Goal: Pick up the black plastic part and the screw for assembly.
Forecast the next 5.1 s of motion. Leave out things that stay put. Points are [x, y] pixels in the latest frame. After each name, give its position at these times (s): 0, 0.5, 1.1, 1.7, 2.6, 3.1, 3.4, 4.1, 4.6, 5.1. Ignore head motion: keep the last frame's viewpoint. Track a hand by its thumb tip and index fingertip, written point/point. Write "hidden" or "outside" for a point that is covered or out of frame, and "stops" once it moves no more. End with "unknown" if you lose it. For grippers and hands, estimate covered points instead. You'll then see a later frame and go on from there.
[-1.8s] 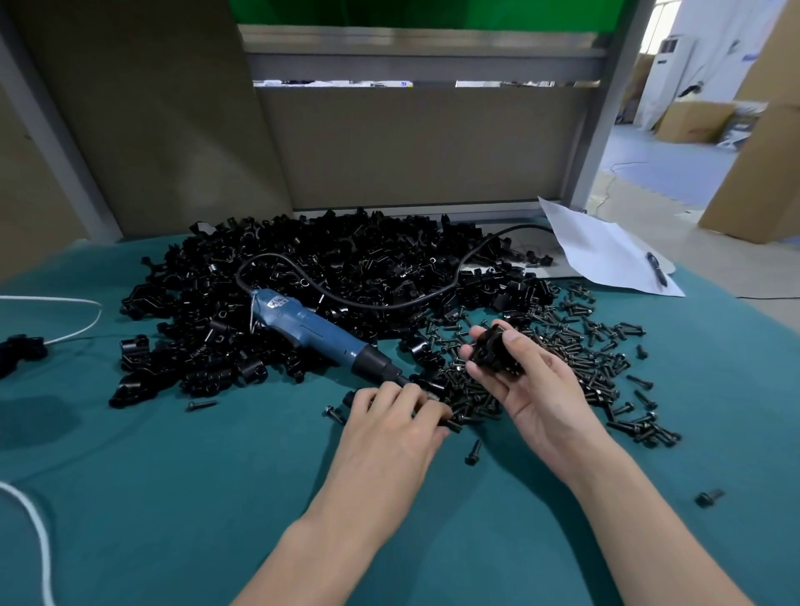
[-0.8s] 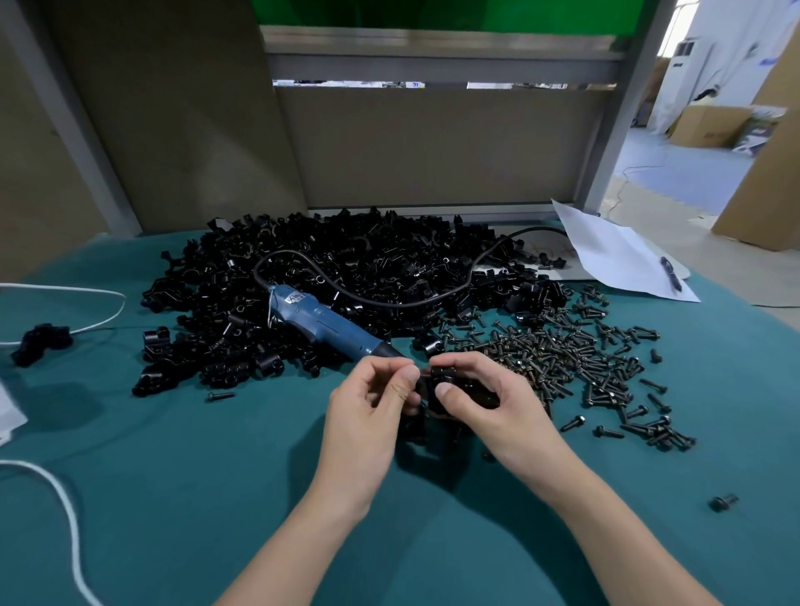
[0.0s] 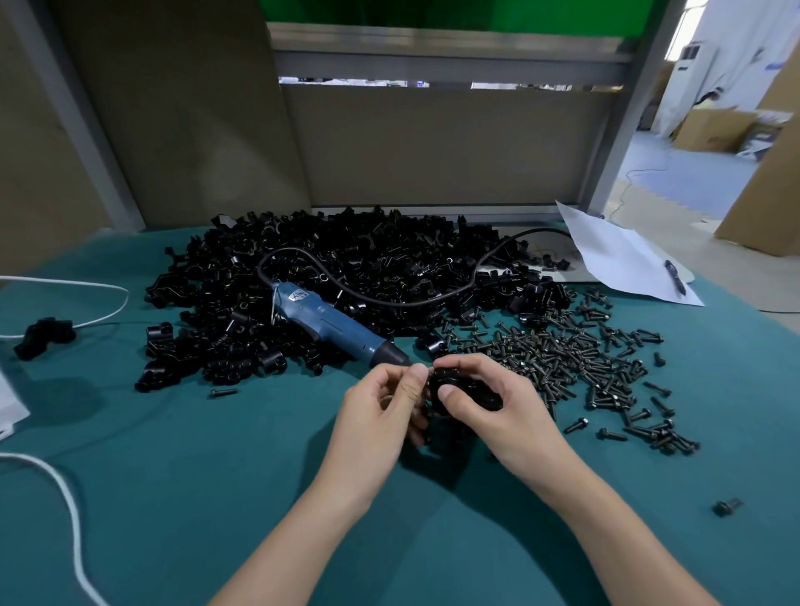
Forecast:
black plastic clamp assembly: [462, 389] [463, 391] [464, 393] [465, 392] [467, 393] [532, 337] [678, 351] [508, 359] [487, 373] [488, 370]
dark metal screw: hidden hidden hidden hidden hidden hidden hidden [469, 368] [471, 390] [465, 381]
left hand: [422, 366]/[431, 383] [421, 368]/[432, 388] [428, 384]/[431, 380] [422, 372]/[432, 385] [428, 374]/[435, 396] [445, 390]/[449, 383] [590, 407]/[582, 384] [452, 365]/[456, 357] [467, 373]/[470, 376] [469, 370]/[461, 361]
right hand: [442, 390]/[434, 370] [442, 393]/[434, 371] [440, 395]/[431, 374] [440, 392]/[432, 369] [441, 396]/[431, 374] [539, 325]/[531, 309] [697, 327]/[681, 323] [517, 339]/[493, 326] [491, 352]/[471, 337] [496, 350]/[477, 335]

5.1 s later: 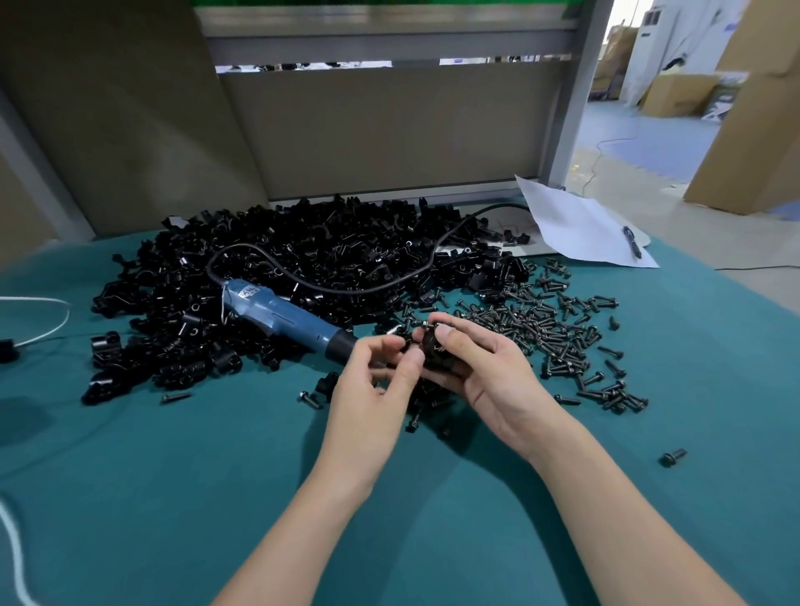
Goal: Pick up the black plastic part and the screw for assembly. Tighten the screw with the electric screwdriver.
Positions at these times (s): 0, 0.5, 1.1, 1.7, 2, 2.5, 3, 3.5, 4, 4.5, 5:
blue electric screwdriver: [299, 324] [299, 324] [299, 324] [299, 324] [299, 324] [307, 327] [324, 270] [317, 290] [318, 299] stops
black plastic clamp assembly: [438, 349] [438, 351] [440, 355] [444, 353] [441, 352] [468, 332] [475, 328] [464, 333] stops
left hand: [417, 350]/[410, 342] [420, 354]/[424, 364] [423, 368]/[424, 364] [427, 366]/[424, 358] [423, 372]/[419, 356] [324, 302]/[244, 310] [335, 224]/[331, 239] [313, 247]/[311, 262] [320, 259]/[316, 272] stops
right hand: [442, 328]/[426, 315] [438, 334]/[421, 319] [433, 336]/[419, 319] [431, 333]/[420, 319] [434, 336]/[423, 319] [475, 312]/[461, 300] [482, 310]/[470, 296] [463, 315]/[454, 300] stops

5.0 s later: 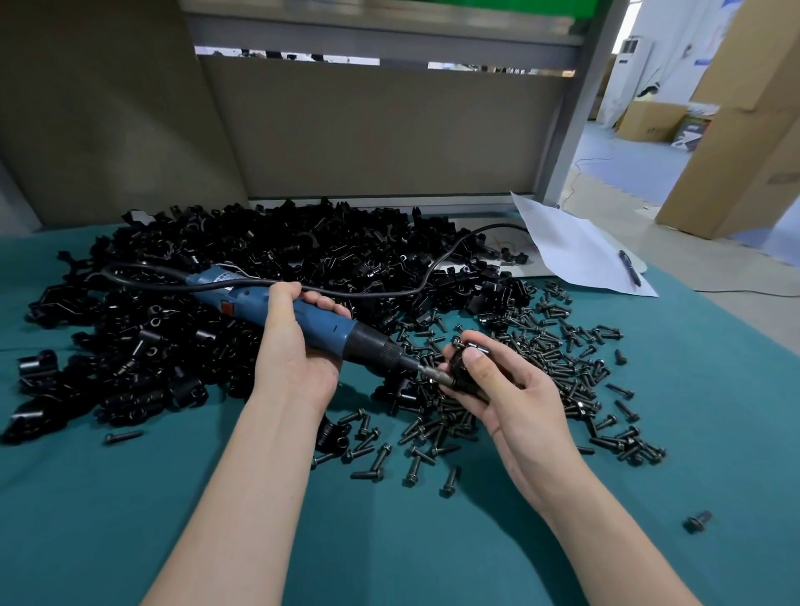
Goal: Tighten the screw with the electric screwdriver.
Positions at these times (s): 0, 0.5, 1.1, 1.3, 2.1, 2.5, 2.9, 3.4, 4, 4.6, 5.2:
blue electric screwdriver: [308, 322] [310, 328] [261, 327] [280, 327] [286, 330] [289, 331] [291, 331] [293, 334] [279, 328] [288, 335] [288, 335]
black plastic clamp assembly: [469, 371] [480, 365] [482, 365] [470, 372] [469, 373] [467, 373] [467, 373] [471, 374] [462, 376] [477, 385] [538, 400]
left hand: [314, 280]/[307, 292] [318, 291]/[307, 300] [259, 285]/[260, 300] [276, 285]/[277, 300] [284, 290]/[282, 306] [285, 291]/[287, 305] [288, 292]/[288, 306] [298, 300]/[291, 309] [244, 283]/[252, 297] [486, 356]/[464, 363] [543, 389]/[513, 388]
right hand: [471, 354]/[460, 334] [465, 351]/[460, 324] [455, 361]/[453, 330] [441, 369]/[437, 340] [438, 370]/[436, 345] [439, 370]/[437, 347] [439, 372]/[436, 347] [436, 378]/[436, 345] [466, 352]/[445, 338] [514, 328]/[469, 332] [577, 338]/[531, 360]

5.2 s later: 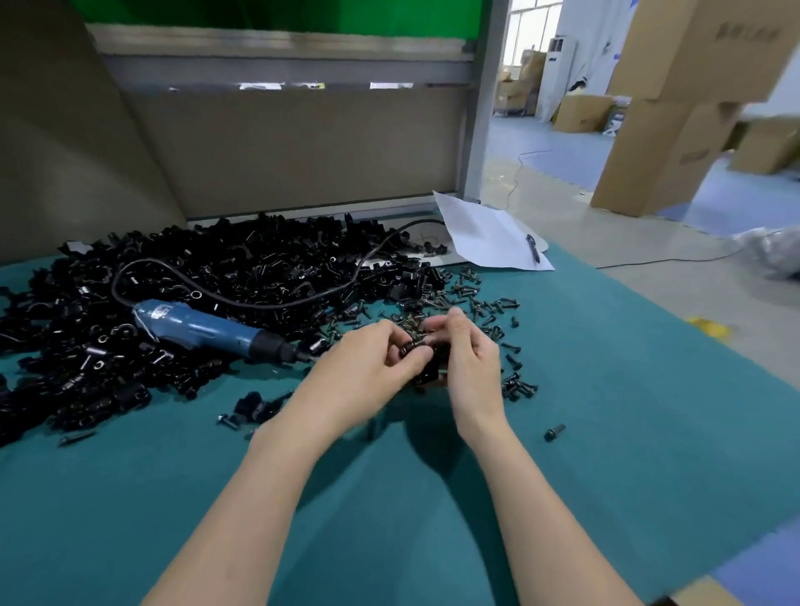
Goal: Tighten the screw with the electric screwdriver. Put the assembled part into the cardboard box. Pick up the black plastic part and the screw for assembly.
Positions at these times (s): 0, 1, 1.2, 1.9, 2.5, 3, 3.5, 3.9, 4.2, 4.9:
black plastic clamp part: hidden hidden hidden hidden hidden [406, 280] [408, 327] [362, 355] [352, 357] [344, 362]
small black plastic clamp cap: hidden hidden hidden hidden hidden hidden [314, 300] [290, 374] [303, 352] [330, 366]
left hand: [429, 347]/[409, 351] [479, 431]/[469, 394] [370, 416]/[337, 381] [365, 386]/[352, 363] [359, 371]/[352, 369] [307, 341]/[318, 328] [334, 291]/[318, 311] [274, 355]/[319, 353] [305, 369]/[323, 351] [330, 380]/[332, 336]
right hand: [455, 305]/[421, 327] [560, 419]/[544, 405] [432, 407]/[453, 364] [391, 322]/[390, 306] [345, 302]/[361, 289] [401, 280]/[408, 260] [410, 320]/[407, 310] [357, 347]/[352, 340] [348, 373]/[339, 330] [335, 360]/[330, 341]

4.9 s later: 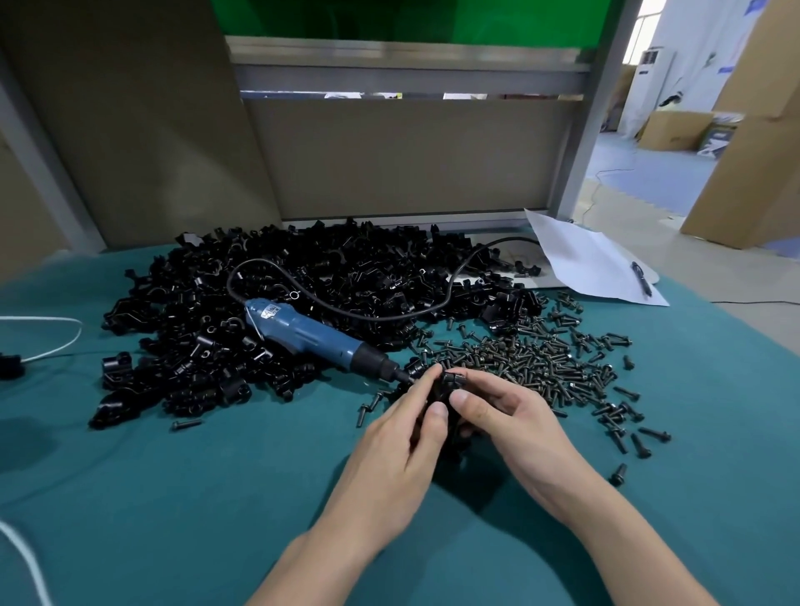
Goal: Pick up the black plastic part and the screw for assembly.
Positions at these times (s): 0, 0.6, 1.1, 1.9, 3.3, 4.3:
black plastic clamp part: [455, 390] [462, 391] [605, 345] [557, 344] [471, 403] [470, 404]
small black plastic clamp cap: [439, 391] [445, 392] [586, 329] [541, 340] [446, 396] [447, 397]
dark metal screw: hidden hidden hidden [475, 333] [431, 388] [436, 389]
left hand: [442, 409]/[439, 358] [449, 412]/[446, 359] [434, 385]/[437, 346] [469, 332]/[490, 324] [424, 383]/[431, 376] [431, 392]/[435, 386]
right hand: [450, 388]/[437, 364] [452, 393]/[442, 366] [615, 328]/[588, 318] [565, 335]/[539, 323] [447, 413]/[443, 382] [446, 412]/[440, 382]

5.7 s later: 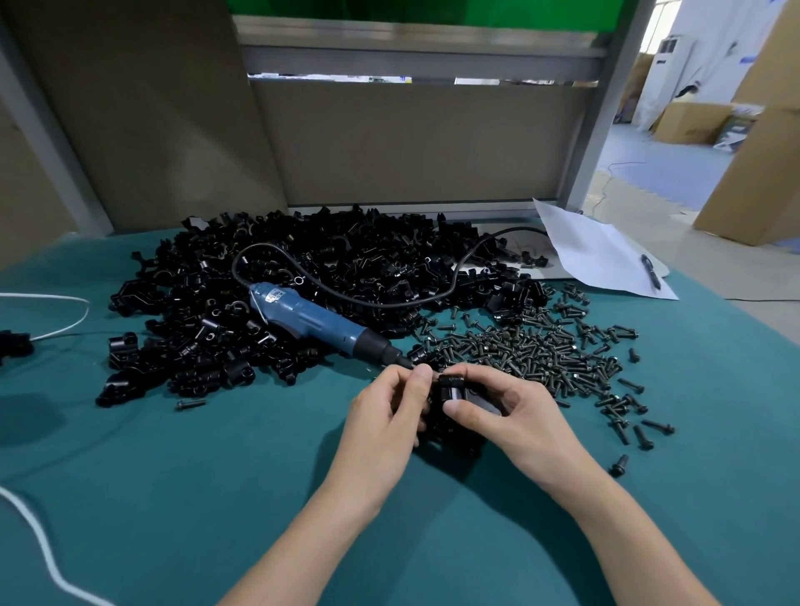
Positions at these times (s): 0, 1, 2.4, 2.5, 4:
black plastic clamp part: [468, 395] [538, 349] [502, 373] [491, 377] [472, 386]
small black plastic clamp cap: [448, 389] [519, 340] [487, 369] [478, 373] [459, 380]
dark metal screw: hidden hidden [441, 402] [438, 381] [445, 389]
left hand: [425, 366]/[431, 398] [436, 416]/[436, 412] [456, 407]/[453, 405] [443, 385]/[446, 376] [456, 390]/[449, 382]
right hand: [444, 402]/[438, 370] [541, 332]/[515, 327] [505, 353]/[475, 355] [493, 357]/[465, 360] [466, 371]/[444, 366]

